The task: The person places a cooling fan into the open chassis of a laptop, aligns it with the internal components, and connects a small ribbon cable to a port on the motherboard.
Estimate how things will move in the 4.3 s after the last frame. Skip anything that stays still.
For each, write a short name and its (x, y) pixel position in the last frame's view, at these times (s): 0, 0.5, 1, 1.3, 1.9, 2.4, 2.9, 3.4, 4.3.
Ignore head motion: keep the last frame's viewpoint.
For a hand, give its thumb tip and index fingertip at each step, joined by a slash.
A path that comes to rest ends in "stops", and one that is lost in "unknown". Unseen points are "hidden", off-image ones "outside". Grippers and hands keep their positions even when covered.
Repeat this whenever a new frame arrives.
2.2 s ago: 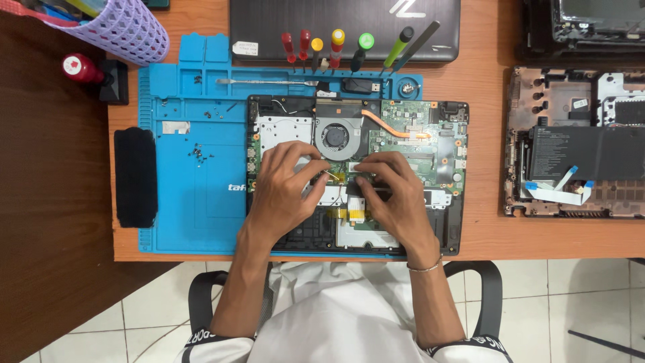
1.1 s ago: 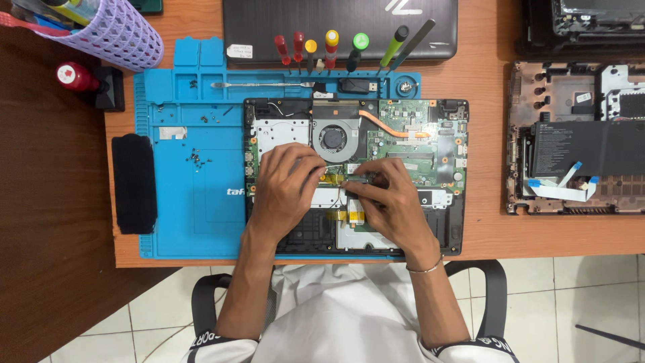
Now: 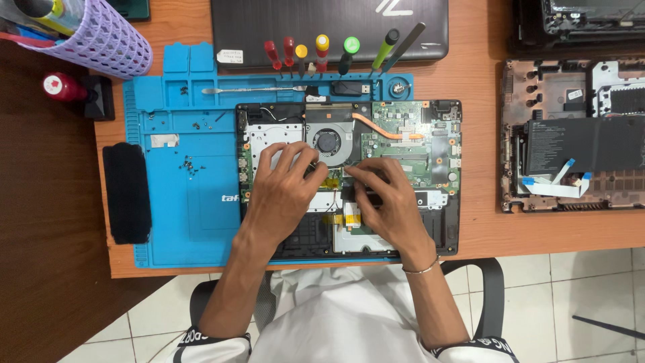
left hand: (312, 176)/(319, 169) (311, 176)/(318, 168) (313, 176)/(320, 167) (307, 179)/(318, 168) (319, 182)/(329, 170) (320, 181)/(334, 170) (316, 177)/(326, 167) (316, 181)/(322, 175) (321, 180)/(322, 167)

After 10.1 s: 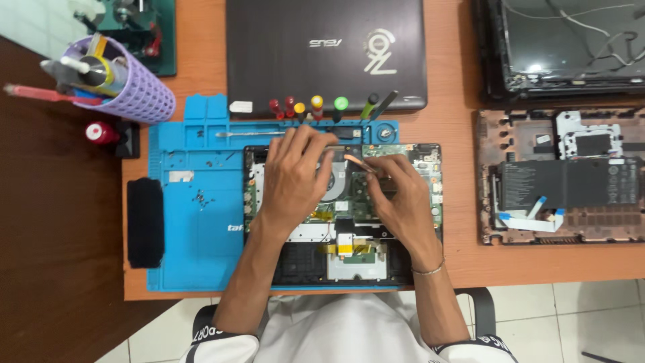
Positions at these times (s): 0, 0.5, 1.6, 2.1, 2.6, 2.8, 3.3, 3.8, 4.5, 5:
metal tweezers: (383, 105) hidden (276, 194) (261, 212) (272, 212) (272, 209) (276, 206) (271, 207) (247, 214) (283, 149)
thin white cable: (324, 205) (324, 205) (324, 205) (324, 205) (317, 204) (318, 201) (323, 196) (319, 198) (319, 196) (325, 192)
left hand: (333, 154)/(333, 141) (395, 112)/(387, 105) (249, 184)/(249, 187) (232, 213)/(237, 214) (241, 211)/(246, 213) (240, 210)/(246, 213) (246, 211)/(251, 216) (241, 212)/(245, 215) (207, 212)/(213, 213) (276, 147)/(263, 142)
right hand: (369, 175)/(366, 157) (388, 159)/(386, 143) (341, 191)/(336, 178) (346, 188)/(336, 176) (348, 186)/(339, 174) (349, 185)/(339, 174) (341, 191)/(334, 179) (322, 202)/(325, 198) (325, 201)/(329, 195) (343, 192)/(343, 186)

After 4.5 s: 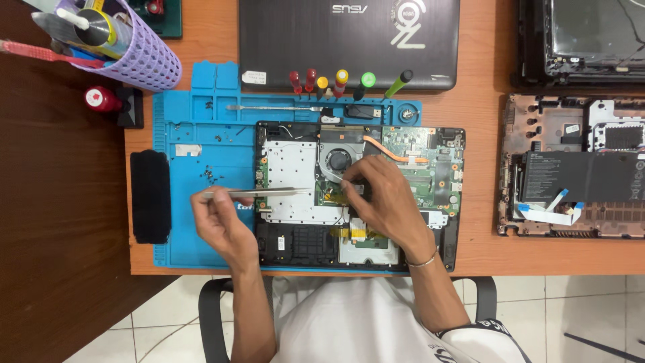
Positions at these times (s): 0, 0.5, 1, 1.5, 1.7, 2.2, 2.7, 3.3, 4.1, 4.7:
metal tweezers: (260, 193) (307, 128) hidden hidden hidden (382, 80) stops
left hand: (220, 190)/(226, 191) (302, 128)/(289, 121) (386, 79)/(384, 82) (398, 77)/(395, 75) (395, 75)/(395, 74) (360, 138)/(358, 131) (337, 188)/(339, 180) (322, 186)/(328, 182) (324, 187)/(337, 181) (321, 189)/(340, 182)
right hand: (346, 186)/(351, 180) (366, 177)/(367, 170) (370, 176)/(372, 169) (370, 175)/(372, 168) (370, 176)/(371, 169) (368, 178)/(367, 170) (359, 191)/(357, 182) (364, 192)/(357, 182) (361, 189)/(357, 176) (362, 187)/(357, 175)

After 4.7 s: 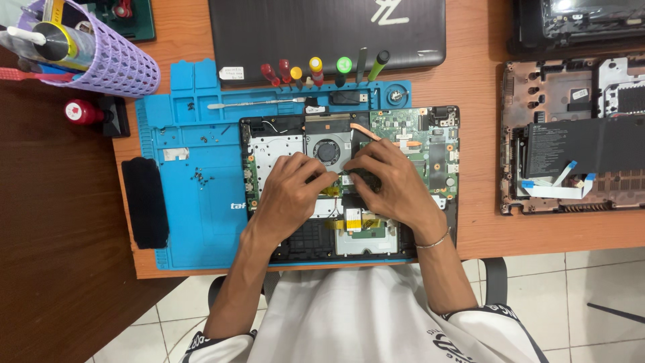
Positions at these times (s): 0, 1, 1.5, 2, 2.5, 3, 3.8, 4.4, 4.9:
thin white cable: (341, 173) (340, 173) (339, 174) (344, 171) (328, 177) stops
left hand: (314, 184)/(332, 176) (315, 185)/(334, 177) (327, 189)/(333, 179) (331, 187)/(337, 181) (297, 175)/(301, 165) (303, 188)/(312, 174) (298, 175)/(302, 161) (295, 178)/(304, 160) (305, 191)/(309, 179)
right hand: (355, 180)/(349, 167) (355, 180)/(348, 167) (355, 180)/(349, 167) (360, 175)/(351, 165) (355, 184)/(349, 173) (353, 186)/(345, 177) (353, 190)/(337, 180) stops

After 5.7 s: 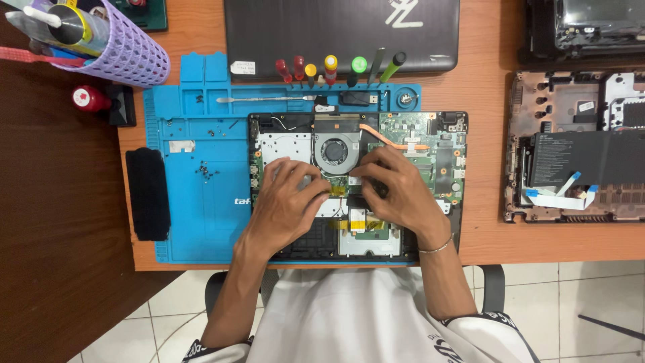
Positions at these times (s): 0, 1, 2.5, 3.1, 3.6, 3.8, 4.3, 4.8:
left hand: (324, 198)/(326, 188) (325, 181)/(339, 176) (318, 185)/(330, 176) (327, 187)/(336, 177) stops

